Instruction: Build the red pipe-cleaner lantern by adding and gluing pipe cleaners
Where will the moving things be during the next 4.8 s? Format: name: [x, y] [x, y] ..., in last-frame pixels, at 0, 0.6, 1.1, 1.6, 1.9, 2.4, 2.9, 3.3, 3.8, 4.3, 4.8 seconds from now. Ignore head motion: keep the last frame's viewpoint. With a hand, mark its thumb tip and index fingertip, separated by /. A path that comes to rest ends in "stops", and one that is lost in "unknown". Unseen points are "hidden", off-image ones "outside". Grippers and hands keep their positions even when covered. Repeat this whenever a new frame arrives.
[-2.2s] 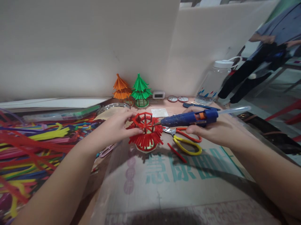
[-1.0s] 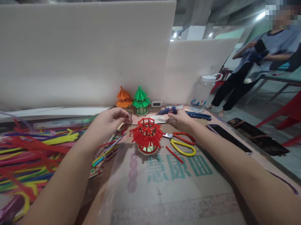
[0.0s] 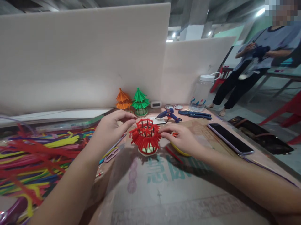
left hand: [135, 120]/[135, 120] [145, 128]/[150, 116] [146, 128]/[144, 130] [144, 131]/[143, 132] [140, 124]/[139, 126] [145, 124]/[145, 126] [144, 134]/[145, 124] [147, 134]/[147, 132] [148, 133]/[146, 134] stops
right hand: [161, 132]/[160, 134] [150, 126]/[148, 129] [152, 127]/[152, 128] [152, 131]/[151, 131] [155, 122]/[154, 124] [153, 123]/[151, 124] [152, 124]/[151, 125] [150, 125]/[150, 128] [150, 126]/[150, 129] [150, 127]/[151, 131] [157, 131]/[156, 137]

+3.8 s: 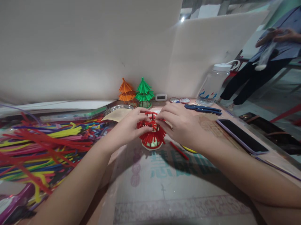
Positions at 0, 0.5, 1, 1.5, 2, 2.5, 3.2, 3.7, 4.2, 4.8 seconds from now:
left hand: [154, 127]/[152, 128] [154, 128]/[153, 128] [152, 128]/[151, 128] [152, 128]/[150, 129] [153, 123]/[154, 118] [153, 122]/[152, 123] [153, 122]/[153, 123] [154, 124]/[155, 122] [147, 121]/[151, 120] [154, 123]/[153, 124]
right hand: [156, 120]/[156, 123] [156, 121]/[157, 125] [164, 125]/[162, 131] [156, 129]/[156, 136] [155, 128]/[154, 134] [156, 129]/[156, 135] [157, 129]/[157, 136] [157, 129]/[157, 136] [156, 129]/[156, 136] [157, 129]/[155, 134]

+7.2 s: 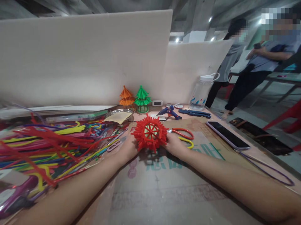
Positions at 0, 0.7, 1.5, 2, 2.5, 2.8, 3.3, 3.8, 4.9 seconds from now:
short red pipe cleaner: hidden hidden hidden [164, 146] [162, 136] [160, 128] [157, 111] [151, 114] [150, 114]
right hand: [155, 141]/[154, 143] [156, 139]/[155, 143] [169, 146]/[168, 150] [168, 146]/[168, 147] [171, 127]/[167, 131] [164, 106]/[159, 109] [161, 110]/[155, 112] [158, 114]/[154, 117] [157, 118]/[153, 120]

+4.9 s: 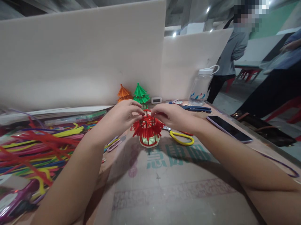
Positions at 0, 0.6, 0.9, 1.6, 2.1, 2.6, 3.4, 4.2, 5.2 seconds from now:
short red pipe cleaner: [148, 111] [148, 111] [149, 111] [148, 111] [148, 111] [148, 111] [148, 111] [151, 111] [158, 105]
left hand: [143, 116]/[145, 116] [146, 116]/[146, 118] [146, 117]/[146, 119] [144, 118]/[146, 119] [145, 118]/[146, 120] [143, 117]/[145, 117] [145, 118]/[146, 119] [149, 112]/[151, 112] [159, 106]/[159, 105]
right hand: [156, 115]/[151, 118] [157, 116]/[153, 119] [155, 117]/[152, 120] [154, 117]/[152, 120] [154, 119]/[152, 121] [154, 118]/[154, 121] [154, 117]/[153, 120] [154, 113]/[152, 114] [163, 103]/[162, 107]

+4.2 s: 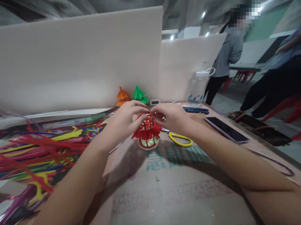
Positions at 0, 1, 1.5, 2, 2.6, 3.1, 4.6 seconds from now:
scissors with red and yellow handles: [177, 136] [177, 136] [177, 136] [173, 135] [184, 134] [183, 136] [182, 124]
short red pipe cleaner: [150, 113] [156, 108] [152, 98] [153, 103] [149, 96] [157, 117] hidden
left hand: [147, 115]/[150, 114] [156, 109]/[156, 108] [146, 104]/[143, 110] [144, 105]/[142, 107] [140, 100]/[137, 104] [156, 118]/[155, 120] [134, 101]/[135, 94]
right hand: [153, 116]/[151, 116] [161, 106]/[159, 110] [168, 105]/[169, 92] [175, 136]/[168, 130] [172, 139]/[171, 129] [175, 141]/[166, 134] [172, 125]/[174, 123]

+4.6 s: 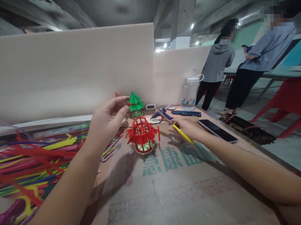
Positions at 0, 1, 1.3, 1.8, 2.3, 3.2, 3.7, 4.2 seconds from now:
scissors with red and yellow handles: [176, 128] [172, 134] stops
short red pipe cleaner: hidden [144, 116] [138, 111] [138, 112] [146, 117] [165, 104] [161, 108] [156, 113]
left hand: [129, 108]/[130, 101] [141, 116]/[142, 120] [134, 112]/[135, 115] [136, 114]/[136, 117] [144, 119]/[143, 122] [113, 115]/[114, 117] [134, 134]/[125, 141] [116, 126]/[112, 129]
right hand: [167, 128]/[169, 127] [140, 122]/[141, 125] [167, 116]/[176, 125] [168, 125]/[177, 129] [154, 119]/[155, 120] [168, 105]/[169, 110] [164, 109]/[166, 114] [160, 114]/[159, 117]

